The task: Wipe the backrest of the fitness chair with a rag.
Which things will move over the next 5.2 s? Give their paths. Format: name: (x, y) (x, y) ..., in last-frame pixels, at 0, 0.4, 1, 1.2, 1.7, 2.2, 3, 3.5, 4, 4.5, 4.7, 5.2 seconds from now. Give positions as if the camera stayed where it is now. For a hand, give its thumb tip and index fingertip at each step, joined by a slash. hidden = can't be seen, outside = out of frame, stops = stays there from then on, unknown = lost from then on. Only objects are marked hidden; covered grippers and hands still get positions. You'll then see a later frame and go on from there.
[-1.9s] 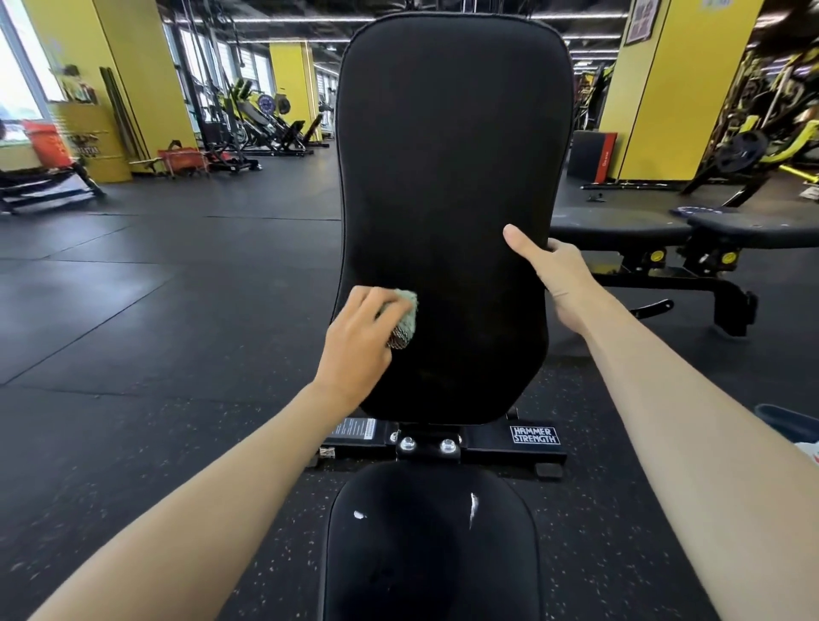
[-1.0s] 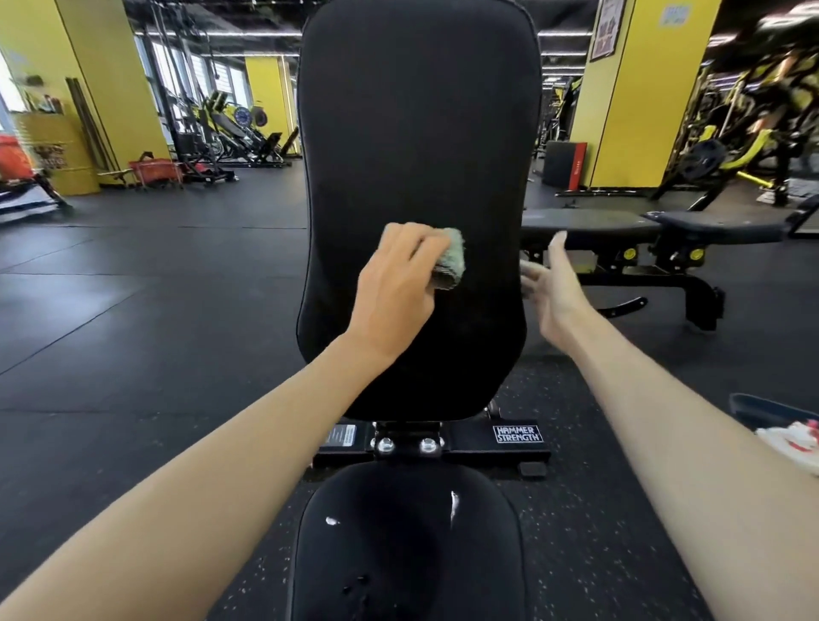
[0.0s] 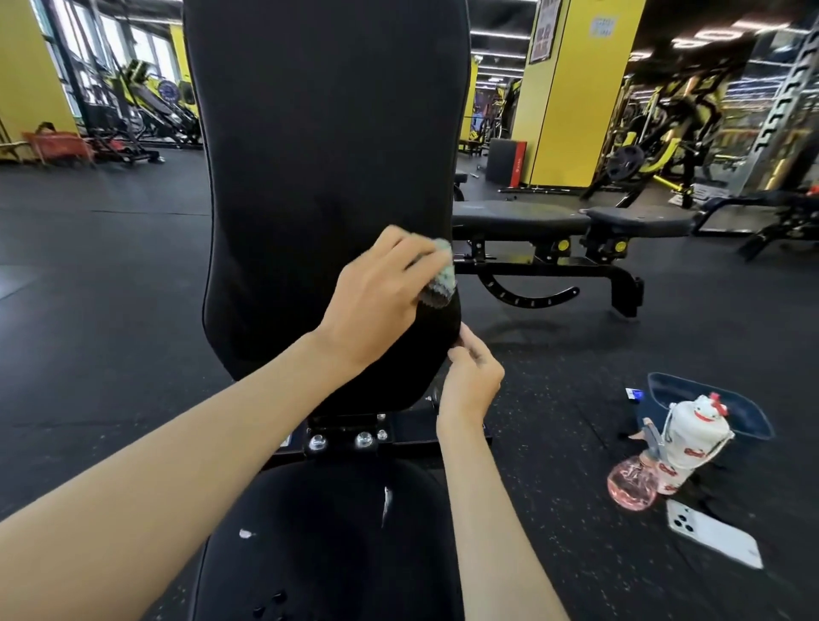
green rag: (438, 274) (444, 339) (442, 350) (373, 271) (387, 298) (403, 372) (385, 343) (327, 367) (269, 370) (252, 343) (252, 348) (263, 367)
left hand: (408, 269)/(436, 255) (420, 333)/(442, 331) (420, 356)/(437, 356) (341, 267)/(371, 256) (347, 292)/(387, 280) (380, 362)/(410, 361) (355, 319)/(388, 324) (297, 349)/(334, 348) (224, 382)/(272, 350) (210, 364)/(254, 333) (202, 368)/(252, 330) (219, 382)/(265, 351)
right hand: (456, 354)/(455, 321) (461, 358)/(459, 323) (459, 361)/(451, 320) (458, 363)/(452, 322) (457, 361)/(453, 321) (462, 361)/(453, 322) (442, 345)/(448, 323) (424, 330)/(428, 314) (399, 342)/(456, 311) (395, 345)/(463, 305) (393, 349)/(466, 306) (377, 380)/(392, 300)

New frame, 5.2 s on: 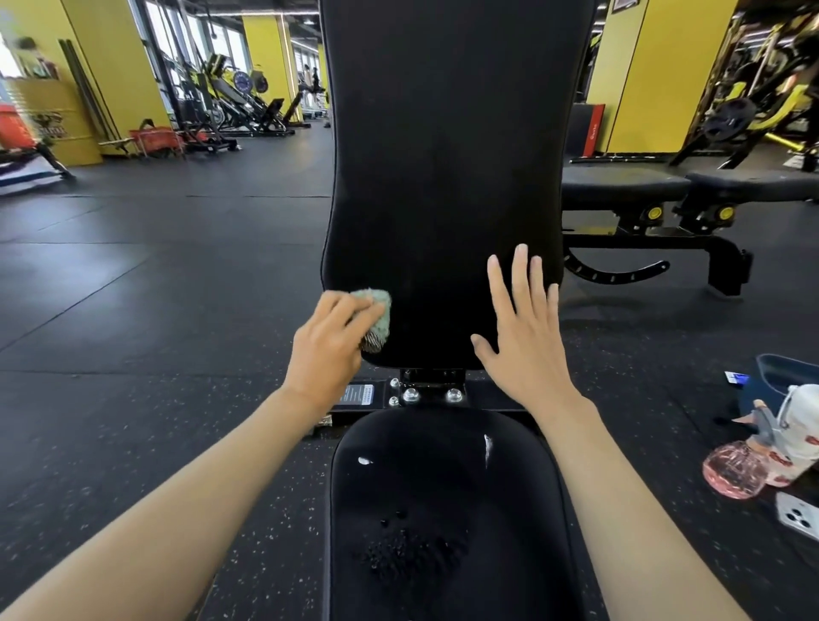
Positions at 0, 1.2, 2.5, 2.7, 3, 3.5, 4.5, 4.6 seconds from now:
green rag: (375, 319) (415, 353) (490, 336) (448, 359) (545, 312) (512, 344) (405, 352) (387, 353)
left hand: (339, 330)/(376, 305) (387, 361)/(418, 346) (473, 350)/(486, 350) (434, 354)/(451, 356) (528, 325)/(542, 318) (491, 346)/(513, 344) (386, 362)/(398, 362) (370, 360)/(385, 359)
right hand: (476, 337)/(496, 257) (490, 324)/(509, 254) (545, 344)/(543, 296) (551, 345)/(548, 302) (566, 349)/(552, 313) (587, 346)/(568, 312) (513, 353)/(497, 305) (504, 355)/(483, 301)

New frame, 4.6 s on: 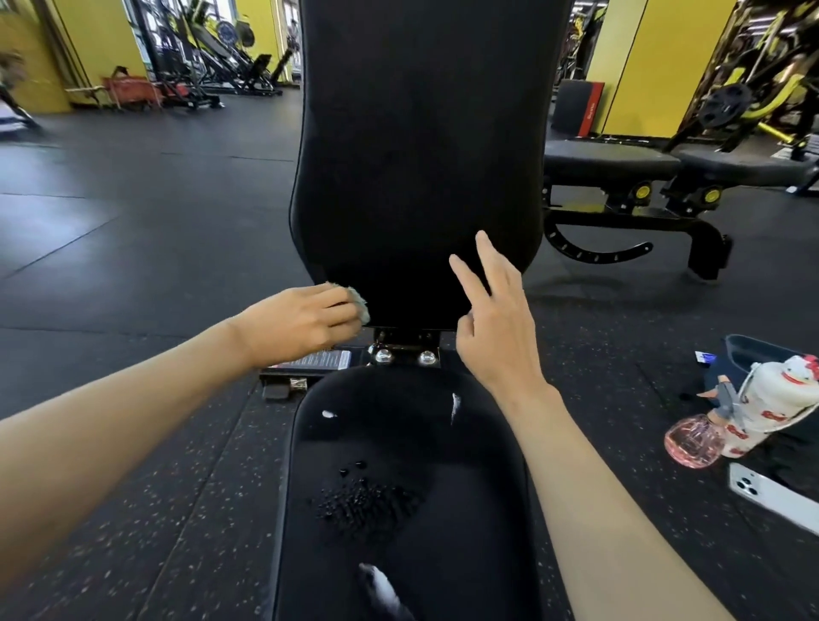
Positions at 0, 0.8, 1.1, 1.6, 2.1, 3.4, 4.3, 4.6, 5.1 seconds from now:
green rag: (357, 307) (332, 304) (348, 301) (376, 310) (296, 276) (337, 145) (384, 216) (415, 286) (466, 275)
left hand: (338, 314)/(355, 314) (292, 332)/(336, 293) (311, 324)/(352, 300) (354, 329)/(369, 328) (253, 290)/(302, 259) (297, 165)/(337, 134) (347, 240)/(382, 197) (385, 294)/(413, 278) (432, 288)/(469, 263)
right hand: (477, 313)/(459, 257) (458, 334)/(432, 277) (465, 339)/(431, 281) (466, 339)/(428, 282) (458, 333)/(431, 285) (459, 329)/(436, 285) (481, 314)/(463, 282) (496, 311)/(478, 286) (529, 336)/(530, 299)

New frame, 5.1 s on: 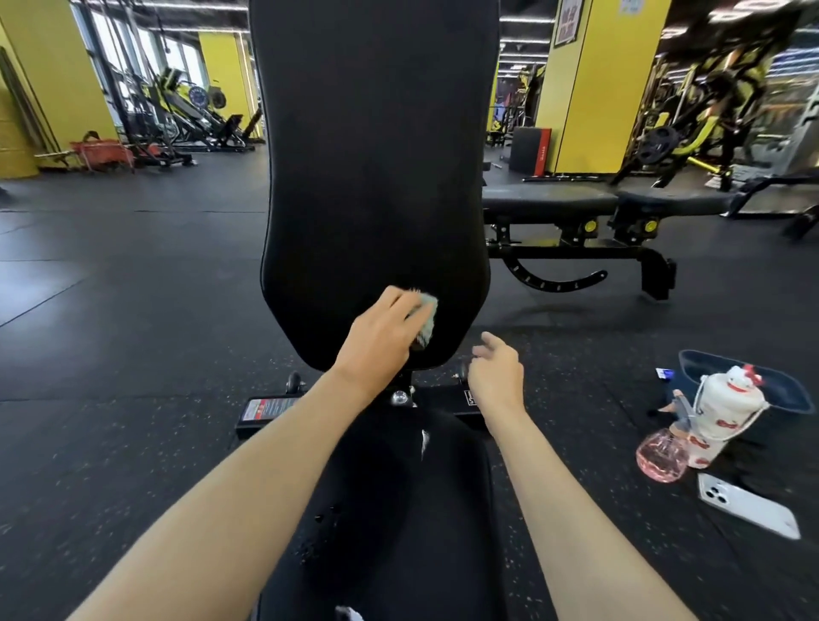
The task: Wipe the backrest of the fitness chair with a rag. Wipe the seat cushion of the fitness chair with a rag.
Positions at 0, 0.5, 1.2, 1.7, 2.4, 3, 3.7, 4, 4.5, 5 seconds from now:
green rag: (424, 319) (453, 307) (448, 336) (370, 260) (342, 312) (390, 278) (434, 315) (432, 270) (482, 110) outside
left hand: (394, 332)/(425, 308) (419, 323)/(457, 300) (420, 348)/(451, 327) (340, 272)/(361, 248) (302, 327)/(337, 293) (357, 294)/(385, 265) (421, 327)/(430, 297) (441, 275)/(432, 253) (468, 94)/(494, 116) outside
right hand: (486, 370)/(485, 335) (474, 363)/(467, 337) (469, 370)/(455, 337) (464, 364)/(459, 334) (460, 371)/(451, 335) (463, 373)/(449, 338) (475, 357)/(461, 332) (456, 318)/(447, 308) (506, 94)/(490, 116) outside

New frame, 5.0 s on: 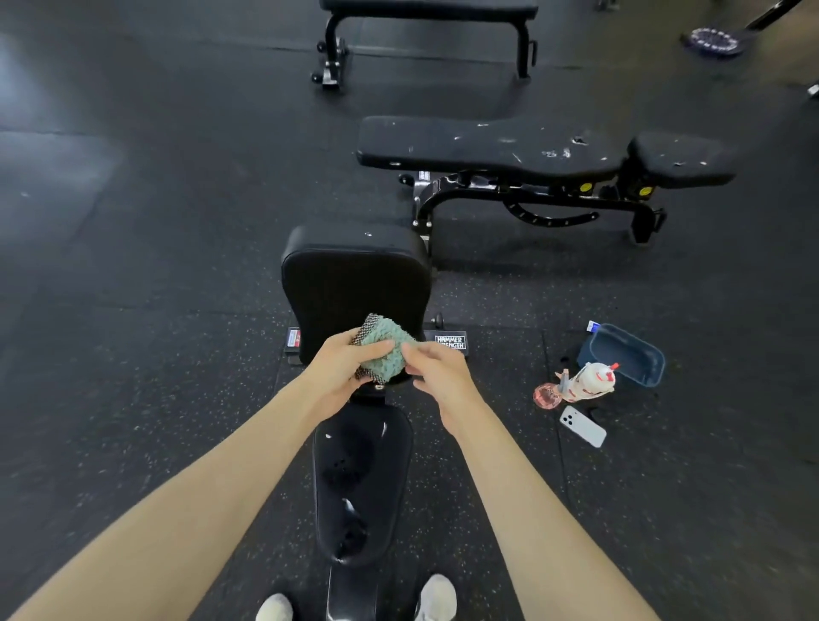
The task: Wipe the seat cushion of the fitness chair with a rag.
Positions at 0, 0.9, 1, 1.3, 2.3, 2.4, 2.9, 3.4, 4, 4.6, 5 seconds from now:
green rag: (383, 347) (425, 253) (416, 252) (342, 230) (372, 234) (348, 230) (262, 242) (267, 271) (293, 250) (448, 291) (387, 231)
left hand: (393, 345)/(396, 336) (410, 279)/(415, 244) (398, 273)/(403, 240) (325, 249)/(335, 218) (349, 248)/(359, 229) (328, 243)/(338, 221) (262, 244)/(260, 231) (259, 287)/(267, 260) (286, 272)/(285, 234) (444, 309)/(447, 281) (370, 244)/(379, 218)
right hand: (402, 346)/(400, 346) (415, 267)/(441, 228) (403, 263)/(429, 223) (379, 255)/(401, 218) (382, 250)/(395, 222) (383, 252)/(397, 222) (318, 244)/(342, 203) (320, 249)/(330, 214) (411, 271)/(403, 213) (442, 256)/(430, 217) (433, 256)/(425, 219)

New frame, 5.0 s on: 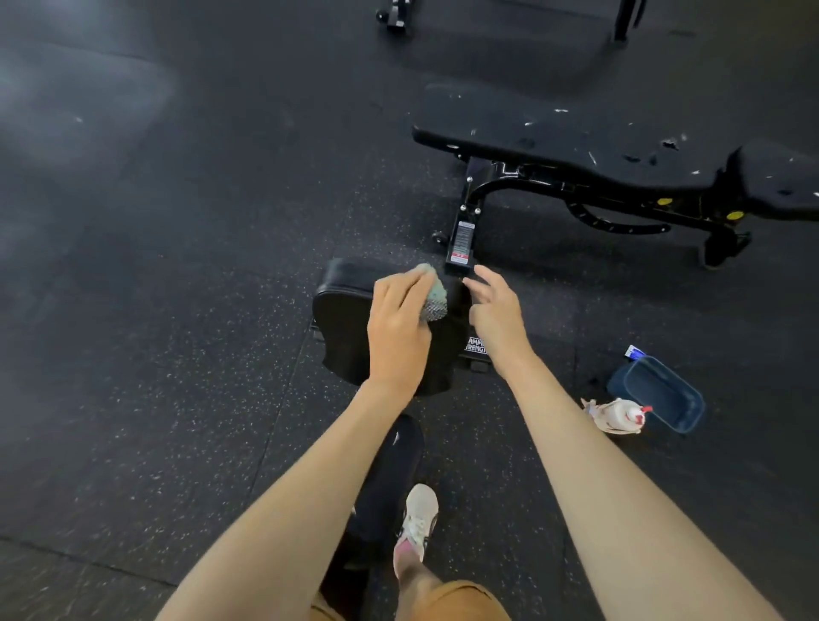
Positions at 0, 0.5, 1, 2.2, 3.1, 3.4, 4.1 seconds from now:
green rag: (431, 293) (444, 282) (338, 266) (318, 318) (311, 298) (338, 300) (318, 327)
left hand: (410, 306)/(425, 276) (424, 281)/(433, 264) (322, 281)/(328, 259) (319, 329)/(319, 299) (302, 311)/(293, 285) (334, 301)/(325, 284) (319, 338)/(306, 311)
right hand: (477, 320)/(475, 270) (472, 322)/(486, 273) (415, 311)/(421, 257) (336, 279)/(347, 254) (347, 273)/(348, 252) (353, 266)/(344, 258) (324, 275)/(344, 258)

